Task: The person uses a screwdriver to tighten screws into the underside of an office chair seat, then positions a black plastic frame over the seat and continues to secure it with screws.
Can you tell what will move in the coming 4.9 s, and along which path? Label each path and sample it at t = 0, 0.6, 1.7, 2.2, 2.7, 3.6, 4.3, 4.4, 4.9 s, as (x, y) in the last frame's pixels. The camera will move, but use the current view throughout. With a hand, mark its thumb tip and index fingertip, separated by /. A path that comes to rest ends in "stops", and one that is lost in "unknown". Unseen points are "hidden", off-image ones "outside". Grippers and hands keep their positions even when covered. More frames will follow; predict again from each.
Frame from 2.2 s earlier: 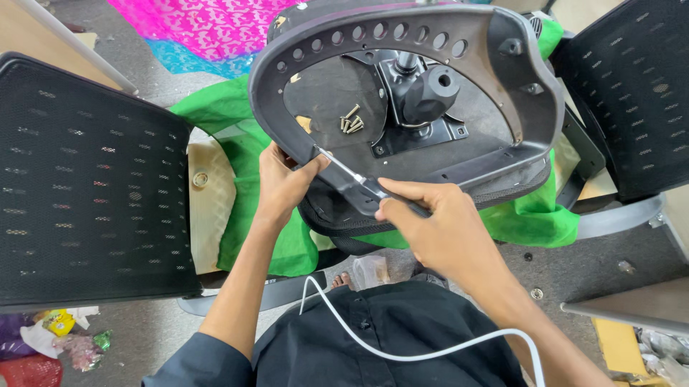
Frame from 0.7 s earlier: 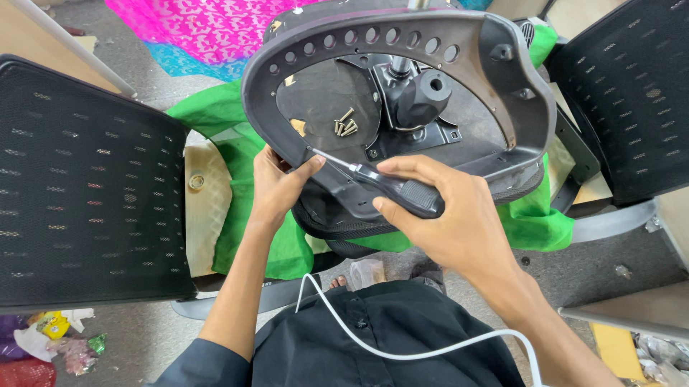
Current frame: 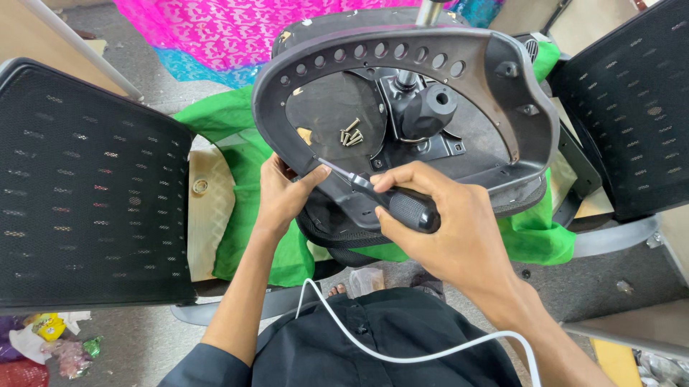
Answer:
black-handled screwdriver: (379, 195) (378, 191) (382, 190) (382, 185) (381, 184) (384, 183) stops
right hand: (380, 212)/(385, 186) (379, 208)/(381, 180) (383, 213)/(384, 182) (386, 204)/(395, 171) (390, 190)/(394, 175) (389, 192)/(394, 173) (393, 191)/(398, 174) (395, 200)/(402, 173) (399, 192)/(403, 179)

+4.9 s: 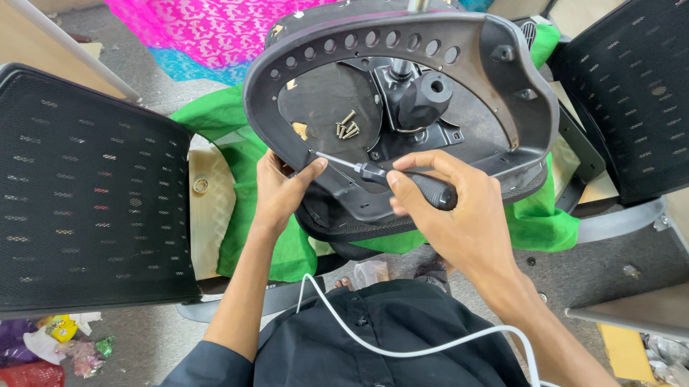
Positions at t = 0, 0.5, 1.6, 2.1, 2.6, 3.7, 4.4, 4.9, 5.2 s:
black-handled screwdriver: (383, 176) (383, 176) (411, 181) (449, 193) (459, 194) (531, 172) (541, 168) (556, 167) (578, 185)
black plastic armrest frame with holes: (403, 114) (402, 115) (401, 114) (388, 113) (388, 113) (381, 116) (374, 116) (357, 113) (349, 114)
upside-down office chair seat: (406, 127) (406, 127) (406, 127) (406, 127) (406, 127) (411, 126) (398, 127) (389, 127) (382, 126)
small silver screw: (312, 151) (314, 153) (333, 152) (380, 163) (381, 161) (396, 176) stops
left hand: (323, 164)/(308, 151) (323, 163)/(308, 152) (323, 162)/(294, 139) (348, 153)/(340, 141) (368, 156)/(370, 151) (438, 198)/(398, 179) (390, 208)/(412, 173) (372, 208)/(399, 173) (375, 215)/(391, 173)
right hand: (394, 185)/(399, 171) (395, 177)/(400, 168) (422, 193)/(433, 166) (462, 205)/(474, 180) (470, 207)/(485, 181) (542, 182)/(554, 158) (553, 178)/(564, 152) (572, 176)/(585, 156) (595, 193)/(609, 176)

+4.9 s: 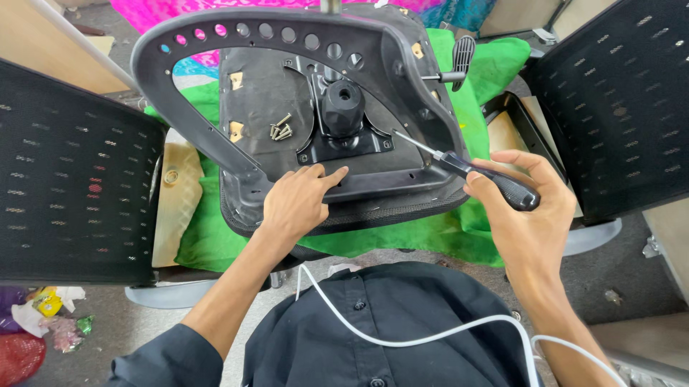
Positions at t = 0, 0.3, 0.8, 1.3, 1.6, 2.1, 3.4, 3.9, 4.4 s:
black-handled screwdriver: (464, 168) (491, 188) (486, 203) (483, 209) (480, 208) (467, 212) (469, 207) (474, 212) (469, 209)
black plastic armrest frame with holes: (306, 109) (299, 109) (290, 110) stops
left hand: (316, 201)/(344, 169) (317, 208)/(336, 169) (392, 170)/(386, 137) (409, 168)/(413, 160) stops
right hand: (476, 178)/(492, 159) (503, 196)/(520, 181) (496, 211)/(510, 198) (504, 214)/(497, 210) (486, 224)/(490, 209) (471, 236)/(479, 212) (474, 226)/(484, 202) (503, 212)/(478, 210) (474, 226)/(478, 207)

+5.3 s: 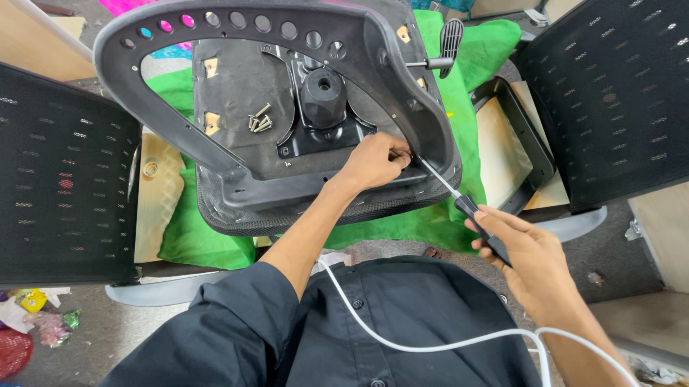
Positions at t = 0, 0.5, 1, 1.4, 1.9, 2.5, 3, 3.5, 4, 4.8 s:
black-handled screwdriver: (467, 207) (476, 198) (470, 213) (471, 206) (472, 202) (477, 201) (478, 198) (478, 194) (477, 194) (482, 192)
right hand: (481, 214)/(473, 209) (506, 194)/(496, 184) (500, 216)/(473, 224) (485, 214)/(480, 203) (486, 209)/(488, 198) (488, 216)/(515, 196) (482, 209)/(491, 194) (488, 204)/(502, 192) (488, 199)/(499, 182) (483, 208)/(501, 186)

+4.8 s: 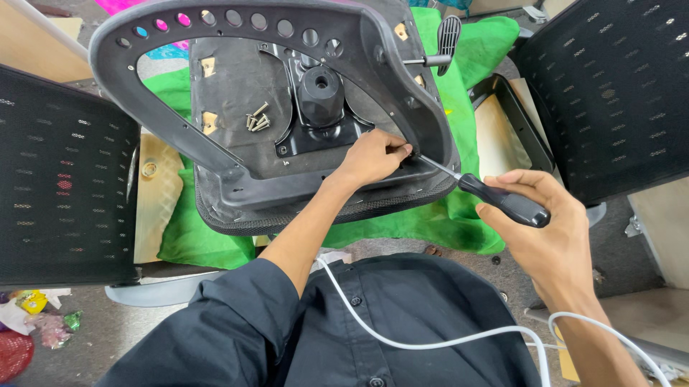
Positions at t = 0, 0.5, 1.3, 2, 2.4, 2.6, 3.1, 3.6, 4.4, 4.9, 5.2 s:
right hand: (482, 204)/(500, 182) (499, 188)/(510, 176) (500, 184)/(507, 176) (502, 176)/(508, 178) (491, 201)/(526, 170) (481, 200)/(497, 176) (494, 196)/(516, 175) (495, 180)/(498, 183) (493, 186)/(501, 173) (494, 197)/(510, 172) (492, 186)/(503, 175)

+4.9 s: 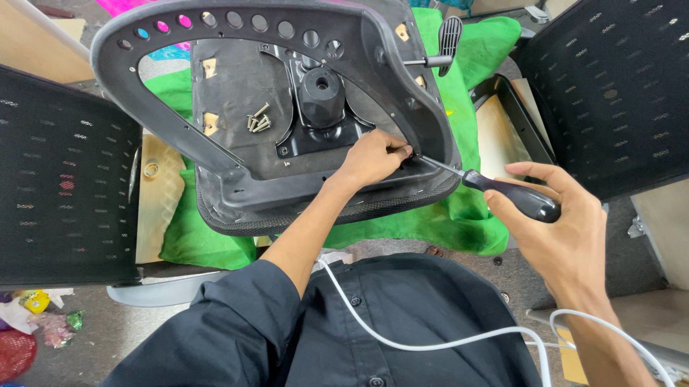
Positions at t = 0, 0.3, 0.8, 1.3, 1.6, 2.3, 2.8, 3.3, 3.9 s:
black-handled screwdriver: (487, 185) (485, 185) (488, 183) (490, 185) (489, 184) (491, 187) (479, 189) (459, 188) (460, 187)
small silver screw: (417, 155) (417, 155) (417, 155) (418, 155) (417, 155) (416, 155) (401, 158) hidden hidden
left hand: (408, 150)/(408, 149) (407, 150)/(408, 149) (408, 150)/(409, 149) (409, 151)/(409, 148) (408, 153)/(409, 149) (405, 158)/(407, 152) (401, 166)/(400, 133) (360, 158)/(367, 145) (278, 165)/(287, 152)
right hand: (495, 199)/(510, 174) (493, 188)/(504, 176) (498, 196)/(520, 168) (508, 175)/(516, 172) (498, 194)/(522, 167) (498, 203)/(524, 167) (485, 204)/(513, 163) (469, 202)/(492, 160) (469, 201)/(495, 157)

